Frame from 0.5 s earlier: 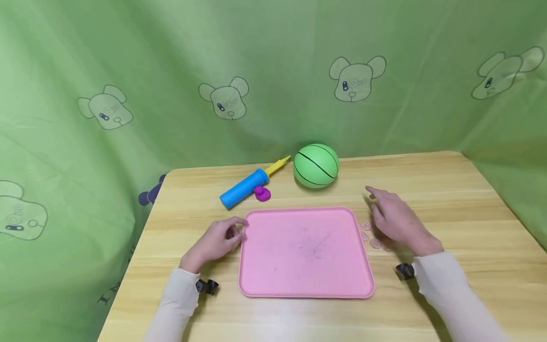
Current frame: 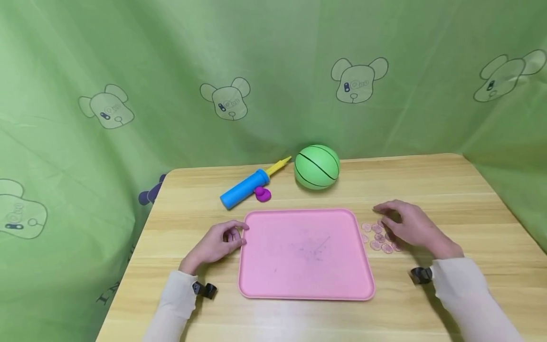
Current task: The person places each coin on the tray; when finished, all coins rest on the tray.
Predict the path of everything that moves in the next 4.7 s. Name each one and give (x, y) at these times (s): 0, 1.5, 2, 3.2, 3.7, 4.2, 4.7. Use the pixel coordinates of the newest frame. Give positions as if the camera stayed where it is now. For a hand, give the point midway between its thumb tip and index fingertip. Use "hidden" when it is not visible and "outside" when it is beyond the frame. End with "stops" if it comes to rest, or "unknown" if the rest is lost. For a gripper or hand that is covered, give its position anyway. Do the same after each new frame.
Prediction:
pale pink coin: (382, 222) (382, 222) (381, 222) (378, 220) (347, 219) (307, 227) (286, 228)
right hand: (389, 215) (392, 222) (387, 219) (388, 220) (359, 215) (320, 223) (296, 225)

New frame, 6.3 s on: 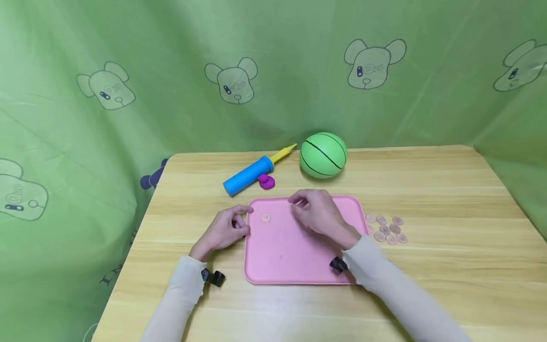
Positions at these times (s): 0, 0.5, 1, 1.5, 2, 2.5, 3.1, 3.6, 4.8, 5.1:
pale pink coin: (397, 220) (397, 220) (397, 220) (397, 220) (397, 220) (401, 220) (395, 215) (364, 211) (286, 217) (280, 217)
right hand: (304, 204) (358, 198) (386, 206) (403, 215) (404, 216) (405, 218) (404, 215) (376, 212) (297, 215) (292, 214)

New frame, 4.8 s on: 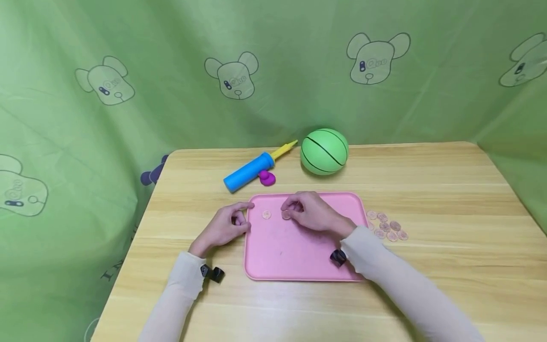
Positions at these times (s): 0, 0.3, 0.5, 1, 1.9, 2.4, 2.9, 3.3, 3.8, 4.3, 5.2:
right hand: (297, 212) (292, 212) (293, 210) (292, 209) (312, 207) (343, 200) (366, 200) (379, 204) (379, 210) stops

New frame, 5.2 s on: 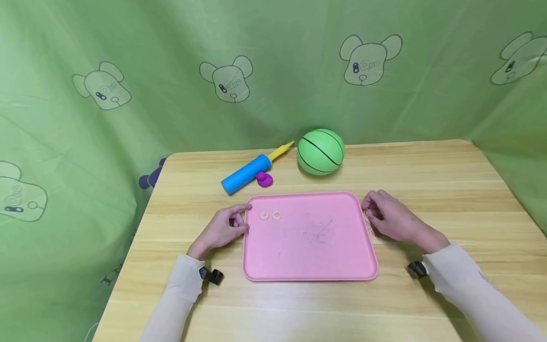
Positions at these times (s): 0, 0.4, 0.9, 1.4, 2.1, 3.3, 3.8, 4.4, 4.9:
pale pink coin: (368, 213) (368, 213) (347, 210) (328, 213) (298, 211) (291, 215) stops
right hand: (378, 211) (376, 213) (358, 209) (339, 213) (310, 209) (302, 211) (301, 210) (307, 204) (332, 204)

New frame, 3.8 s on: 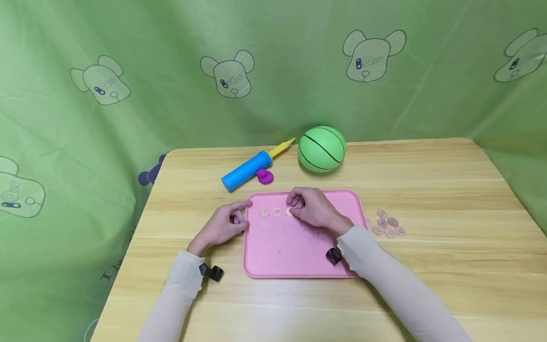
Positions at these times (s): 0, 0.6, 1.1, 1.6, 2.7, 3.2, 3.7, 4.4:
right hand: (302, 208) (308, 202) (334, 201) (362, 204) (388, 209) stops

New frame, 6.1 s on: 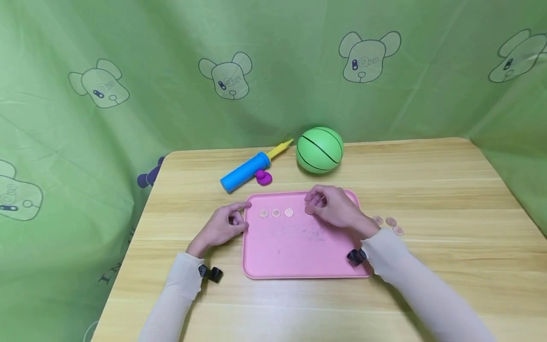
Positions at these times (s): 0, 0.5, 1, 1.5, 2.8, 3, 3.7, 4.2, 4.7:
right hand: (320, 206) (315, 207) (315, 207) (315, 207) (372, 203) (385, 204) (388, 216) (384, 215) (383, 212)

